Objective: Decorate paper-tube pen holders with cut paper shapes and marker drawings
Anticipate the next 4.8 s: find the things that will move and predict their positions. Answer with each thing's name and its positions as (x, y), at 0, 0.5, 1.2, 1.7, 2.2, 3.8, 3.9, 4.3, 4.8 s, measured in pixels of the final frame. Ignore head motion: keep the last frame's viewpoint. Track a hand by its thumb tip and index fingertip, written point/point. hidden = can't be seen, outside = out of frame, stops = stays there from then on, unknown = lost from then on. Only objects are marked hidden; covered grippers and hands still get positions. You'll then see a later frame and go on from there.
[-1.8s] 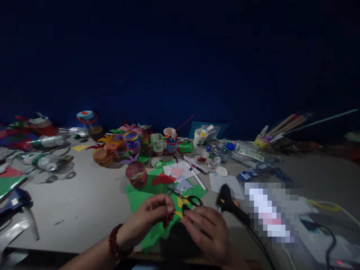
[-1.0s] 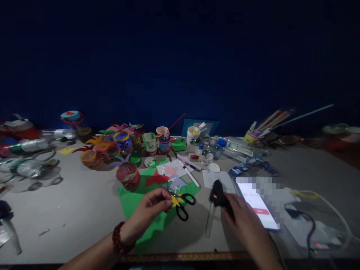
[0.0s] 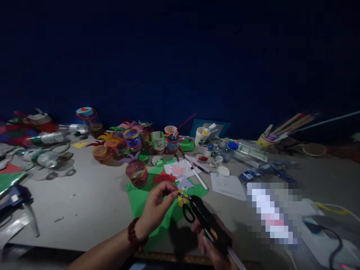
black hot glue gun: (207, 221) (204, 222) (204, 220) (205, 219) (205, 218) (199, 223) (205, 216) (222, 199) (217, 200)

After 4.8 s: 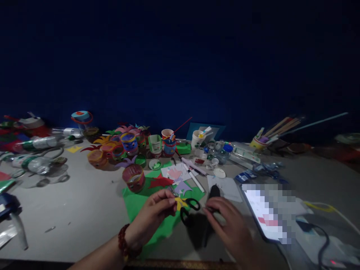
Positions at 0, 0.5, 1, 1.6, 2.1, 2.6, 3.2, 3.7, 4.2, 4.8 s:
small yellow paper mouth cutout: (178, 200) (176, 204) (170, 201) (171, 203) (163, 202) (168, 206) (170, 208) (177, 206) (176, 198) (175, 188)
dark red pen holder with eyes and yellow trim: (134, 178) (134, 178) (134, 178) (134, 178) (134, 178) (134, 178) (134, 178) (134, 178) (149, 177) (169, 177)
left hand: (176, 199)/(173, 201) (174, 202)/(171, 205) (167, 201)/(165, 204) (168, 203)/(164, 206) (160, 201)/(156, 206) (164, 206)/(161, 210) (167, 208)/(164, 213) (148, 203)/(146, 208) unknown
right hand: (210, 208)/(208, 207) (190, 213)/(186, 208) (209, 198)/(207, 200) (176, 210)/(177, 210) (206, 199)/(204, 197) (180, 214)/(175, 217) (180, 215)/(175, 217) (181, 208)/(183, 212) (172, 209)/(177, 208) (179, 188)/(184, 189)

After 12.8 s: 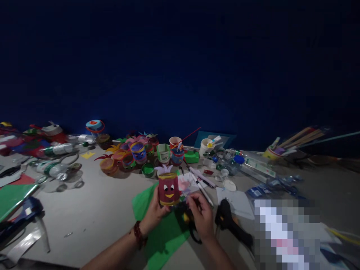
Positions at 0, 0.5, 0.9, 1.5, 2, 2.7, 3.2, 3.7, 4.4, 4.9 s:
small yellow paper mouth cutout: (169, 196) (168, 195) (171, 199) (168, 197) (169, 199) (171, 199) (171, 199) (171, 199) (173, 202) (177, 204)
dark red pen holder with eyes and yellow trim: (169, 190) (167, 189) (170, 192) (167, 190) (168, 191) (169, 192) (170, 192) (170, 192) (171, 195) (173, 196)
white marker pen: (205, 194) (205, 194) (205, 194) hidden hidden hidden hidden hidden (212, 214) (206, 215)
left hand: (169, 205)/(166, 184) (171, 203)/(162, 182) (172, 207)/(164, 183) (170, 205)/(160, 182) (171, 207)/(161, 183) (172, 208)/(162, 183) (172, 208)/(163, 183) (172, 209)/(163, 184) (174, 214)/(165, 185) (178, 217)/(166, 187)
right hand: (190, 198)/(188, 202) (193, 197)/(193, 195) (211, 187)/(209, 187) (200, 180)/(196, 179) (196, 177)/(196, 181) (194, 174)/(192, 181) (192, 173)/(192, 180) unknown

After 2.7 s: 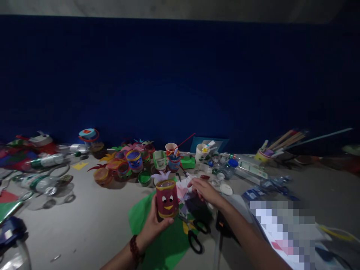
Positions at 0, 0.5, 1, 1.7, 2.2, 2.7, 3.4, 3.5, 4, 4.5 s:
small yellow paper mouth cutout: (169, 207) (169, 207) (169, 207) (171, 210) (175, 212) hidden hidden hidden hidden hidden
white marker pen: hidden hidden hidden (211, 220) (204, 222) (202, 221) (201, 225) (199, 226) (199, 223) (198, 222)
left hand: (171, 217)/(159, 191) (171, 217)/(160, 191) (171, 217)/(160, 192) (173, 223)/(163, 193) (177, 225)/(163, 195) stops

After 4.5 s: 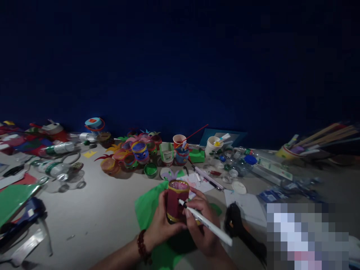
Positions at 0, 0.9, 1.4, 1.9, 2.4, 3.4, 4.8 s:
white marker pen: (208, 224) (207, 223) (208, 222) (207, 223) (209, 222) (214, 221) (213, 219)

